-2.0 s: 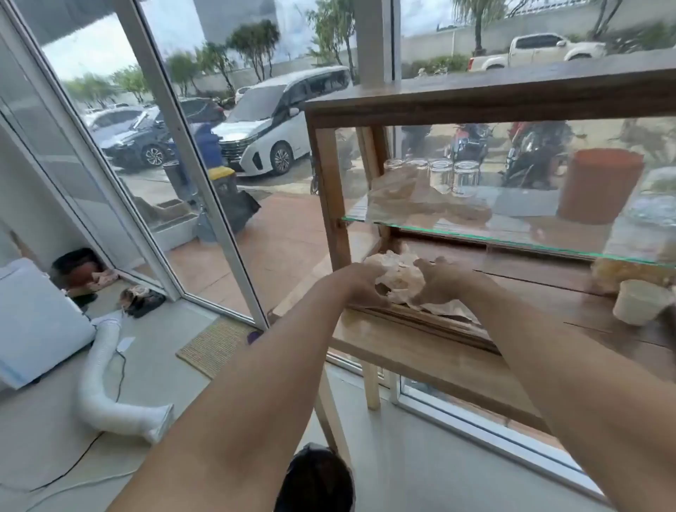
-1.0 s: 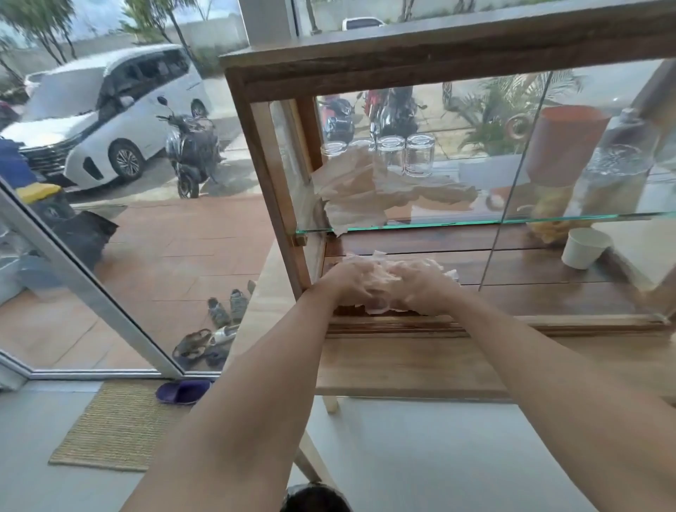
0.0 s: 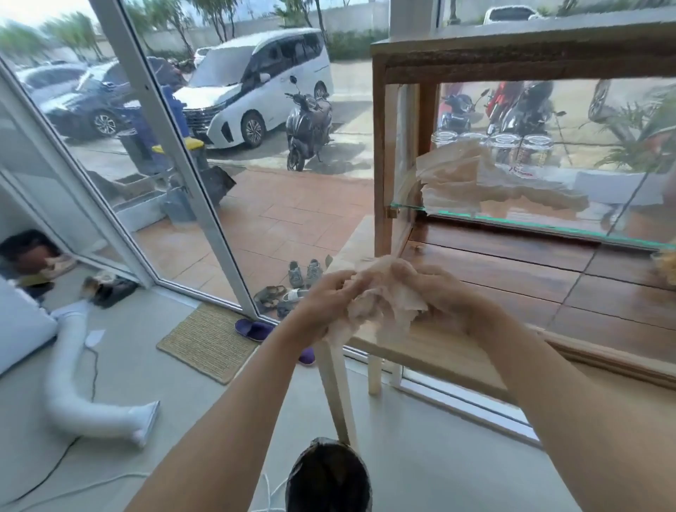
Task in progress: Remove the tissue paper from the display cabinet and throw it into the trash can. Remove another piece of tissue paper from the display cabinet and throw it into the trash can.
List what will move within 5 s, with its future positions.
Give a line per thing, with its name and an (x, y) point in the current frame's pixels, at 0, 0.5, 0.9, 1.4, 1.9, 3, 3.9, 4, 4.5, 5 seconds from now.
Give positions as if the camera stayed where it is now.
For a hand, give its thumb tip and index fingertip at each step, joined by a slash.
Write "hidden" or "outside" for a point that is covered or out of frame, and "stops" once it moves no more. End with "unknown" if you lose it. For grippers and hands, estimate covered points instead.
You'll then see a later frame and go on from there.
large crumpled tissue paper: (382, 296) (281, 370) (294, 444) (326, 488) (339, 496) (330, 499) stops
thin beige tissue paper: (486, 182) hidden hidden hidden hidden hidden (488, 175) (482, 179) (470, 187) (432, 235)
left hand: (369, 276)/(374, 290) (254, 350)/(264, 356) (263, 419)/(263, 438) (295, 466)/(293, 478) (305, 475)/(313, 481) (206, 312)/(209, 306) (491, 186)/(482, 140) (485, 185)/(478, 141) (466, 194)/(466, 192) (417, 228)/(421, 232)
right hand: (393, 264)/(381, 283) (263, 342)/(259, 358) (271, 413)/(271, 418) (309, 456)/(310, 461) (318, 467)/(323, 466) (243, 302)/(250, 287) (496, 183)/(509, 155) (492, 186)/(506, 158) (478, 192)/(474, 178) (435, 219)/(433, 225)

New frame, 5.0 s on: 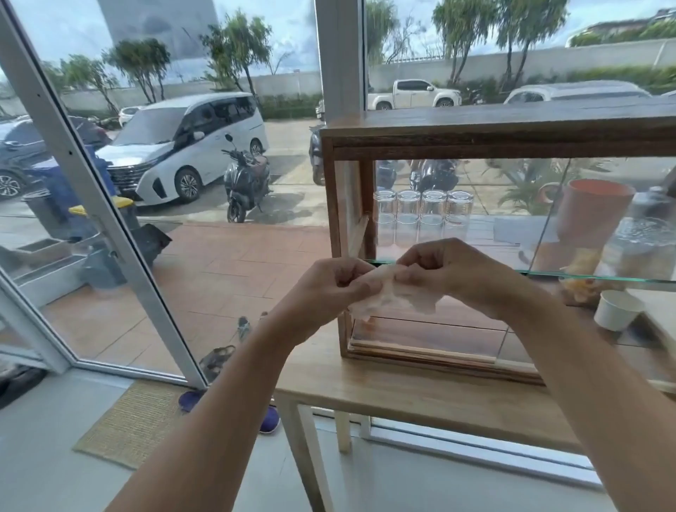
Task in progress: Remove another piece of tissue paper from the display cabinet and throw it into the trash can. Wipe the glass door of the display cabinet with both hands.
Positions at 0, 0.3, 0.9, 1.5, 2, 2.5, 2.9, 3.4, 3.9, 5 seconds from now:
thin beige tissue paper: (393, 289) (304, 364) outside outside outside outside outside hidden hidden hidden
sliding glass cabinet door: (604, 277) (604, 277) (604, 277) (604, 277) (604, 277) (604, 277) (604, 277) (604, 277) (604, 277) (670, 257)
left hand: (379, 284)/(382, 286) (297, 350)/(306, 359) (228, 505)/outside outside outside outside (176, 430)/(172, 417) (322, 292)/(318, 276) (445, 226)/(439, 220) (516, 239)/(536, 233)
right hand: (395, 275)/(393, 279) (311, 344)/(311, 351) (242, 501)/(240, 502) outside outside outside (207, 414)/(207, 394) (376, 273)/(378, 247) (572, 241)/(596, 204) (577, 231)/(604, 186)

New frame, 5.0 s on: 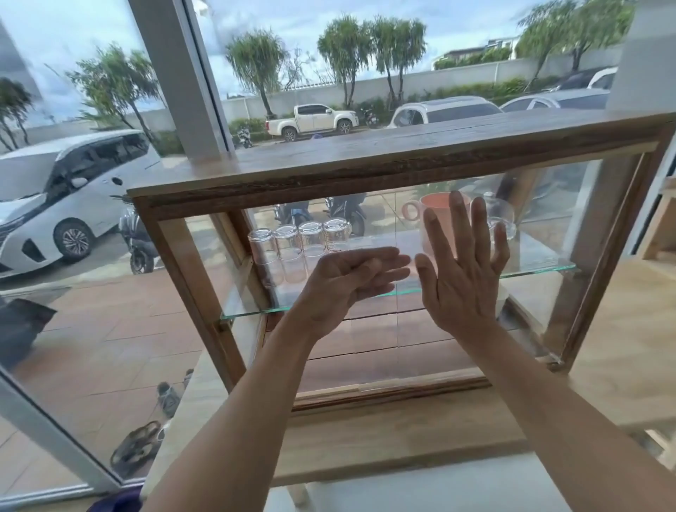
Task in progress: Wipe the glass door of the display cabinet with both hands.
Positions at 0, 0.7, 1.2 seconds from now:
sliding glass cabinet door: (481, 272) (345, 297) (321, 302)
left hand: (376, 265)/(393, 256) (275, 319)/(216, 266) (320, 328)/(286, 229)
right hand: (423, 249)/(433, 205) (371, 280)/(377, 228) (337, 314)/(336, 225)

